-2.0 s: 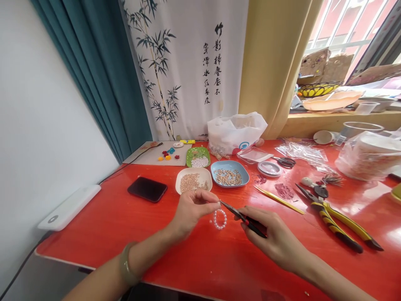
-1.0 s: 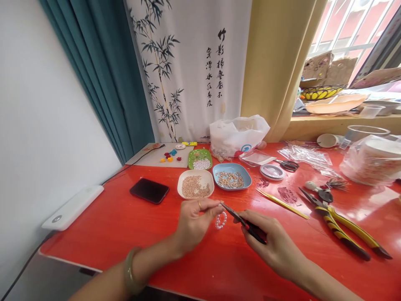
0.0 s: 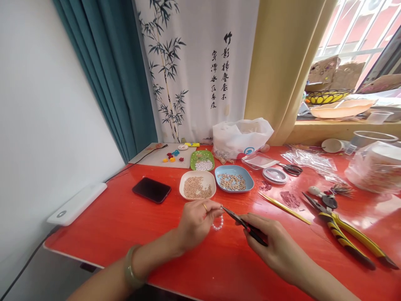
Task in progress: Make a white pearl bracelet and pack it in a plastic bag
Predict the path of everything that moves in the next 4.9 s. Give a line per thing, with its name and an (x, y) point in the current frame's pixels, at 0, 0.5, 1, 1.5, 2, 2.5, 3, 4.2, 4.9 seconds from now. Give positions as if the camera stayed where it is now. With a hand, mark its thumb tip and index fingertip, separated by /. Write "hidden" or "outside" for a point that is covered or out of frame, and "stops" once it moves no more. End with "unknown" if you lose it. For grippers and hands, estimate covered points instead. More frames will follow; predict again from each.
white pearl bracelet: (217, 221) (218, 223) (224, 218) (223, 222) (227, 220) (224, 221) (225, 222) (227, 227) (226, 228)
left hand: (221, 210)/(224, 212) (223, 213)/(225, 214) (226, 212)/(226, 205) (224, 209)/(223, 204) (224, 210)/(224, 205) (223, 210)/(224, 205) (224, 212)/(225, 206) (222, 212)/(223, 214) (221, 211)/(220, 215)
right hand: (249, 232)/(236, 231) (248, 232)/(243, 239) (246, 229)/(240, 234) (253, 229)/(239, 224) (253, 230)/(240, 227) (257, 234)/(242, 230) (258, 237)/(241, 232) (252, 236)/(238, 234) (252, 231)/(236, 220)

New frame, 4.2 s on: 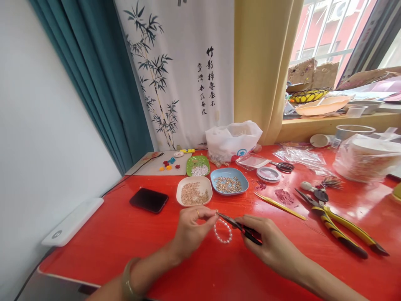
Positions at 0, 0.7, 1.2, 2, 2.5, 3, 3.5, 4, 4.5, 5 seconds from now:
white pearl bracelet: (222, 231) (222, 231) (224, 233) (226, 240) (235, 222) hidden hidden hidden hidden hidden
black needle-nose pliers: (242, 229) (242, 230) (246, 224) (253, 223) stops
left hand: (217, 216)/(218, 217) (216, 215)/(216, 219) (219, 216)/(217, 220) (216, 210)/(216, 216) (225, 220)/(223, 228) (224, 221)/(223, 230) (225, 225)/(223, 234) (226, 226)/(224, 234) (216, 202)/(218, 202) (254, 229)/(256, 231)
right hand: (248, 237)/(235, 237) (247, 232)/(232, 223) (251, 231)/(239, 228) (222, 237)/(215, 232) (234, 198)/(230, 203) (250, 159)/(250, 164) (262, 166)/(258, 159) (257, 168)/(257, 170) (260, 159)/(260, 168) (235, 200)/(246, 211)

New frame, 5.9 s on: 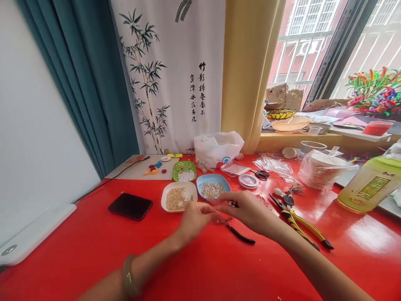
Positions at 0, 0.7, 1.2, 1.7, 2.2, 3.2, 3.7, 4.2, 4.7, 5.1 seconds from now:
white pearl bracelet: (232, 205) (236, 208) (233, 200) (226, 197) (218, 195) (215, 209) (218, 208) (216, 223) (213, 225) (210, 212)
small clear plastic bag: (219, 217) (219, 226) (226, 241) (226, 207) (221, 205) (218, 204) (219, 202) (216, 220) (214, 220) (210, 210)
left hand: (224, 214)/(223, 220) (215, 231)/(225, 219) (224, 224)/(231, 228) (220, 210)/(221, 219) (224, 214)/(225, 218) (222, 214)/(220, 193) (210, 198)/(216, 193) (218, 205)/(220, 209) (216, 205)/(221, 210) (209, 197)/(213, 192)
right hand: (218, 205)/(215, 205) (225, 214)/(226, 228) (223, 207)/(216, 205) (219, 182)/(217, 186) (215, 181)/(214, 183) (217, 189)/(211, 183) (219, 188)/(215, 181) (215, 202)/(212, 203) (215, 198)/(214, 203) (236, 165)/(234, 168)

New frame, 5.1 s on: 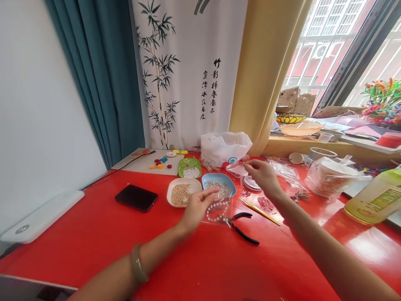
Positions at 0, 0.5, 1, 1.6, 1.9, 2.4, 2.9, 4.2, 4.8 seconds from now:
white pearl bracelet: (217, 211) (222, 230) (221, 229) (223, 242) (216, 251) (217, 263) (236, 262) (224, 274) (224, 274)
small clear plastic bag: (218, 208) (223, 230) (221, 230) (224, 245) (217, 256) (222, 268) (236, 270) (225, 275) (225, 275)
left hand: (218, 195)/(221, 190) (228, 209)/(229, 210) (227, 207)/(225, 207) (231, 217)/(233, 218) (230, 232)/(234, 226) (235, 239)/(240, 232) (220, 292)/(229, 277) (209, 300)/outside (208, 295)/outside
right hand: (245, 166)/(243, 169) (237, 128)/(234, 128) (240, 141)/(240, 141) (248, 139)/(246, 138) (238, 212)/(223, 209) (242, 257)/(237, 262) (262, 295)/(243, 284) (250, 296)/outside (250, 283)/(256, 298)

